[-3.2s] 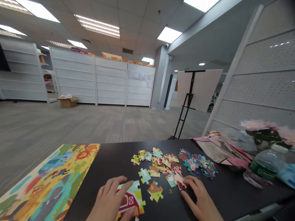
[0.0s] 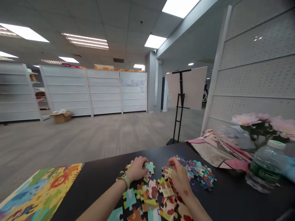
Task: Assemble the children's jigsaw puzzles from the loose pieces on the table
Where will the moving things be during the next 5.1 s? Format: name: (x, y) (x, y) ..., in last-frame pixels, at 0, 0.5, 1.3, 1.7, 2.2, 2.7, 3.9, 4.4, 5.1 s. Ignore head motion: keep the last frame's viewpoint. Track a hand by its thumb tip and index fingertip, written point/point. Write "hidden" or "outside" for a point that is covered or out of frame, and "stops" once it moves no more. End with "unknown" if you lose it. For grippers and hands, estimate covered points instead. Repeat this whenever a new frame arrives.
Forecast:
orange and purple barn puzzle piece: hidden hidden (149, 192) outside outside outside hidden outside outside
light blue corner puzzle piece: (149, 167) (149, 167) (149, 167) (149, 167) (149, 167) (149, 167) (143, 176) (84, 205) outside
left hand: (149, 169)/(148, 164) (140, 175)/(144, 167) (150, 193)/(148, 183) outside outside outside (138, 177)/(144, 170) (91, 197)/(91, 194) outside
right hand: (173, 171)/(168, 165) (171, 175)/(165, 171) (180, 190)/(177, 183) outside/(113, 214) outside outside unknown

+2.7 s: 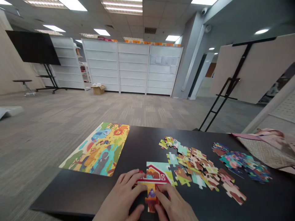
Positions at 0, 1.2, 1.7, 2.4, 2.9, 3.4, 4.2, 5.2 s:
orange and purple barn puzzle piece: (152, 193) hidden (150, 186) (150, 186) (150, 186) (150, 186) (150, 186) hidden
light blue corner puzzle piece: (183, 150) (185, 150) (145, 153) (141, 166) (128, 160) stops
green and brown puzzle piece: hidden hidden hidden hidden hidden (168, 159) (166, 164) (179, 183)
left hand: (141, 207)/(151, 190) (181, 149)/(187, 145) (150, 149)/(148, 148) (144, 167)/(145, 167) (146, 185)/(149, 171) (138, 180)/(146, 169) (135, 184)/(139, 171) (137, 180)/(142, 169)

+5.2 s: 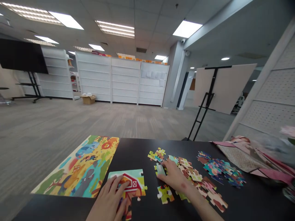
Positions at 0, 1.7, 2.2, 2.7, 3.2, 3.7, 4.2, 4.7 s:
light blue cloud puzzle piece: (159, 170) (145, 172) stops
lime green foliage puzzle piece: (153, 156) (156, 158) (160, 157) (158, 170) (150, 184) (149, 182) (148, 182) (156, 181)
right hand: (160, 175)/(160, 167) (154, 152)/(154, 149) (163, 157)/(162, 153) (161, 173)/(159, 165) (156, 183)/(151, 180) (155, 190)/(150, 187) (155, 190)/(149, 191) (163, 179)/(157, 177)

